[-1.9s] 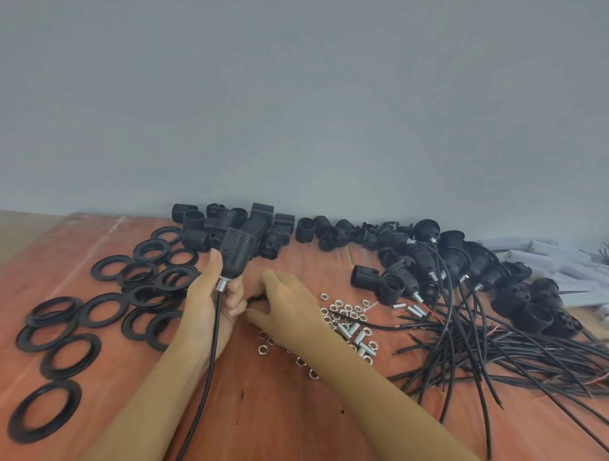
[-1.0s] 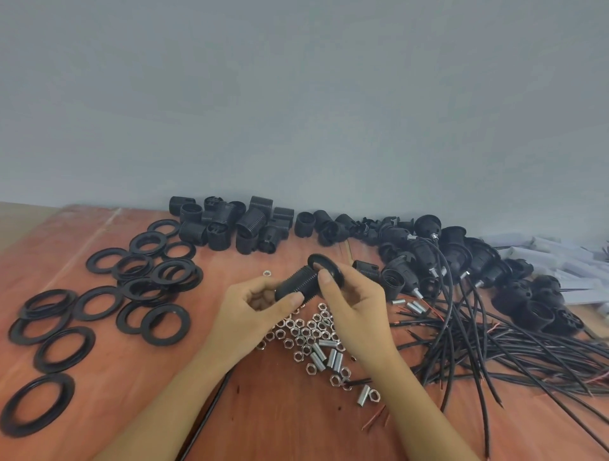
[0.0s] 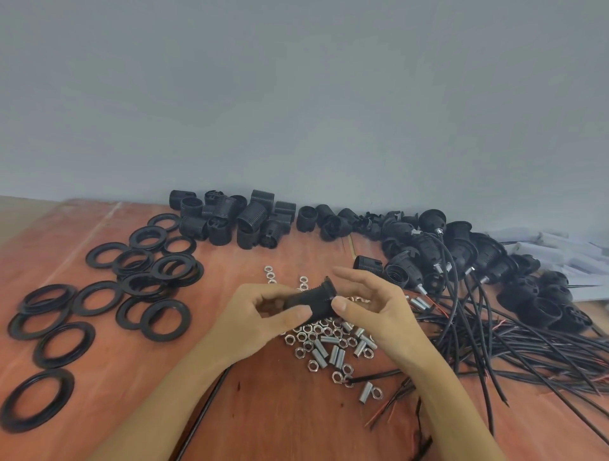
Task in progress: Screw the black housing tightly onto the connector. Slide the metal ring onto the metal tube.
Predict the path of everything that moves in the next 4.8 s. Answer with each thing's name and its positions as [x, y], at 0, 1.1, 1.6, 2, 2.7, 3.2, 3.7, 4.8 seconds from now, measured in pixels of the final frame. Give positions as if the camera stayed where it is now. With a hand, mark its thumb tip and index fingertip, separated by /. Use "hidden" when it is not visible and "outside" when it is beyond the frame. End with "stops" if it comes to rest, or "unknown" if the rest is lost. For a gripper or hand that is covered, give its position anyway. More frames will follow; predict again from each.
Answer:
black lamp socket with cable: [310, 301] [353, 258] [454, 185] [420, 219] stops
black plastic ring: [330, 294] [361, 241] [444, 172] [415, 212] stops
metal hex nut: hidden hidden hidden [277, 303] [297, 295] [301, 297] [307, 297] [306, 291]
threaded metal tube: hidden hidden hidden [357, 311] [303, 298] [306, 300] [313, 299] [312, 292]
left hand: [312, 309]/[316, 302] [297, 292]/[302, 259] [285, 302]/[284, 283] [284, 304]/[275, 307] [297, 293]/[308, 282] [302, 296]/[310, 281] [305, 301]/[308, 287] [304, 297]/[304, 282]
right hand: [330, 299]/[330, 269] [357, 240]/[342, 242] [453, 206]/[469, 174] [342, 315]/[351, 308] [303, 302]/[298, 292] [307, 304]/[304, 290] [312, 301]/[308, 286] [317, 277]/[308, 309]

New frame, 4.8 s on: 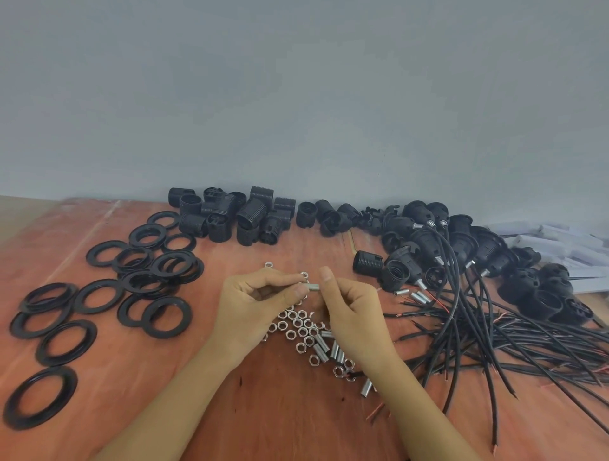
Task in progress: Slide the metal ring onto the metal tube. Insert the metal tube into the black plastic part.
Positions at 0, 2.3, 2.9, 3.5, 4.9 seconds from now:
metal hex nut: [306, 286] [290, 275] [272, 262] [299, 277] [296, 283]
threaded metal tube: [313, 287] [294, 275] [274, 262] [300, 277] [294, 282]
small black plastic cap: hidden hidden [391, 223] [307, 264] [306, 284]
left hand: [304, 292]/[305, 278] [289, 276]/[289, 268] [274, 273]/[277, 257] [299, 285]/[295, 265] [292, 283]/[291, 272]
right hand: [317, 272]/[309, 304] [328, 257]/[331, 262] [387, 235]/[394, 223] [315, 260]/[309, 254] [308, 299]/[307, 271]

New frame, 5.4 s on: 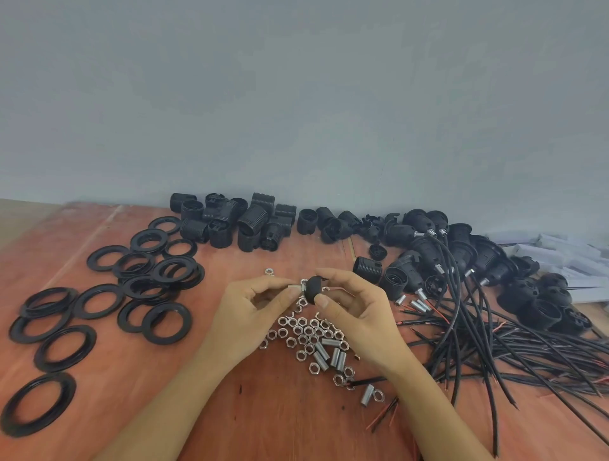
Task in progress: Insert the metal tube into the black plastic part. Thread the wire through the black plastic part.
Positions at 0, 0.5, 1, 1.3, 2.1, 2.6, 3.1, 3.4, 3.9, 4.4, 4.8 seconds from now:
metal hex nut: [303, 287] [301, 296] [301, 285] [298, 287] [309, 300] [309, 299] [307, 295] [308, 294] [312, 299] [301, 291] [293, 284]
threaded metal tube: [299, 288] [299, 296] [295, 285] [296, 286] [306, 300] [306, 299] [304, 295] [306, 294] [309, 299] [298, 291] [290, 284]
small black plastic cap: [314, 289] [313, 296] [313, 285] [310, 289] [319, 302] [316, 304] [316, 297] [319, 293] [323, 303] [311, 292] [303, 284]
black two-core cable: [404, 323] [404, 323] [404, 323] [404, 323] [404, 323] [404, 323] [404, 323] [404, 323] [404, 323] [394, 323] [389, 323]
left hand: [301, 287]/[306, 286] [296, 292]/[300, 296] [288, 278]/[297, 294] [291, 281]/[301, 289] [302, 299]/[309, 293] [303, 300]/[309, 292] [301, 297]/[307, 288] [301, 298]/[307, 289] [305, 301]/[311, 293] [296, 291]/[303, 284] [288, 282]/[295, 275]
right hand: [317, 297]/[316, 271] [319, 300]/[314, 278] [315, 298]/[319, 269] [311, 302]/[314, 269] [327, 280]/[324, 323] [315, 286]/[303, 299] [319, 290]/[310, 308] [315, 294]/[308, 290] [322, 280]/[333, 336] [333, 294]/[338, 312] [386, 323]/[379, 309]

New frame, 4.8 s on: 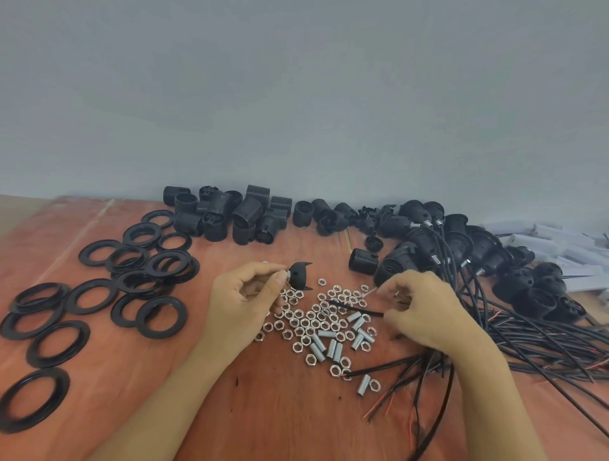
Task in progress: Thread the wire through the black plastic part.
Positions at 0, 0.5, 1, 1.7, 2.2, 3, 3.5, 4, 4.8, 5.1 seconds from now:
metal hex nut: [288, 276] [285, 272] [276, 268] [274, 269] [281, 274] [305, 296] [311, 334] [316, 334] [324, 321] [304, 318]
threaded metal tube: [285, 276] [283, 271] [273, 267] [272, 268] [278, 273] [303, 296] [308, 336] [313, 337] [323, 325] [302, 323]
small black plastic cap: [299, 276] [295, 272] [286, 269] [284, 270] [293, 275] [315, 300] [323, 328] [329, 327] [327, 310] [318, 308]
black two-core cable: [385, 314] [382, 276] [386, 284] [390, 306] hidden hidden hidden hidden hidden hidden
black two-core cable: [383, 366] [383, 366] [383, 366] [382, 368] [359, 294] [351, 311] [276, 350] [271, 363] [303, 378] [297, 377]
left hand: [283, 274]/[290, 267] [280, 272]/[286, 267] [270, 266]/[279, 266] [268, 267]/[276, 267] [276, 272]/[290, 269] [299, 293]/[308, 293] [310, 329]/[319, 320] [315, 334]/[332, 314] [333, 330]/[329, 308] [328, 326]/[318, 304]
right hand: [383, 313]/[376, 300] [371, 268]/[369, 270] [357, 274]/[385, 300] [378, 380]/[377, 350] [347, 298]/[340, 291] [324, 307]/[324, 293] unknown

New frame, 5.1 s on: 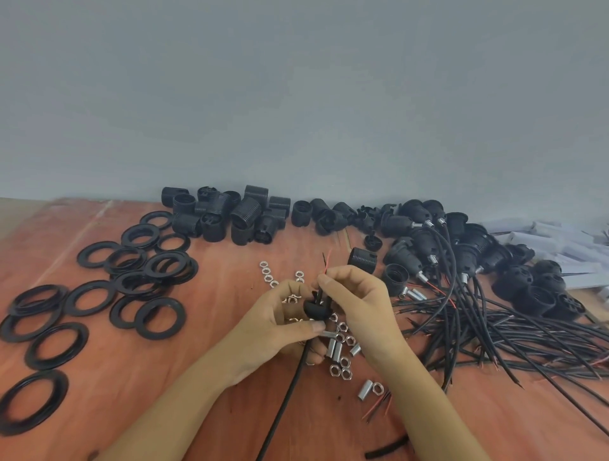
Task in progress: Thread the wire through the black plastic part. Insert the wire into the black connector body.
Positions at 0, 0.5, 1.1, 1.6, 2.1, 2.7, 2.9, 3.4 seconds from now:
metal hex nut: [303, 318] [269, 313] hidden hidden hidden hidden hidden hidden
threaded metal tube: [301, 323] [265, 319] hidden hidden hidden hidden hidden hidden
small black plastic cap: [317, 308] [278, 302] [268, 301] [254, 297] [235, 279] [242, 280] [251, 286] [262, 298]
black two-core cable: [296, 377] [232, 369] [220, 384] [232, 378] [232, 376] [231, 384] [233, 392] [234, 402]
black threaded socket body: [246, 212] [246, 212] [246, 212] [246, 212] [246, 213] [323, 247] [328, 270] [337, 286]
left hand: [326, 326]/[317, 304] [292, 281]/[298, 285] [281, 271]/[288, 280] [266, 264]/[270, 276] [258, 259]/[263, 269] [267, 262]/[270, 270] [281, 269]/[282, 274] [294, 276]/[295, 278]
right hand: [318, 278]/[319, 281] [296, 260]/[295, 270] [282, 252]/[277, 263] [282, 252]/[280, 264] [239, 226]/[249, 190] [335, 235]/[310, 242] [342, 249]/[309, 267] [344, 258]/[313, 276]

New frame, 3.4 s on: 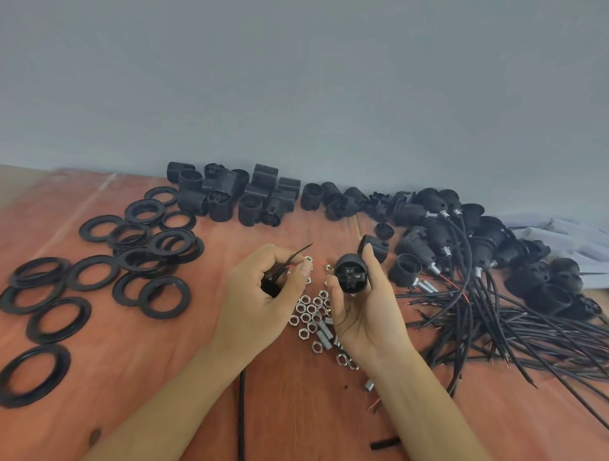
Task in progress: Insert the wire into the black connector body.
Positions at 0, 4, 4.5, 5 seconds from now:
small black plastic cap: [272, 282] [269, 281] [291, 302] [289, 303]
black threaded socket body: [351, 274] [334, 277] [340, 281] [339, 281]
left hand: [307, 261]/[308, 264] [303, 268]/[310, 262] [326, 278]/[335, 262] [320, 279]/[327, 266]
right hand: [360, 245]/[325, 263] [344, 259]/[330, 258] [343, 265]/[331, 258] [346, 264]/[335, 256]

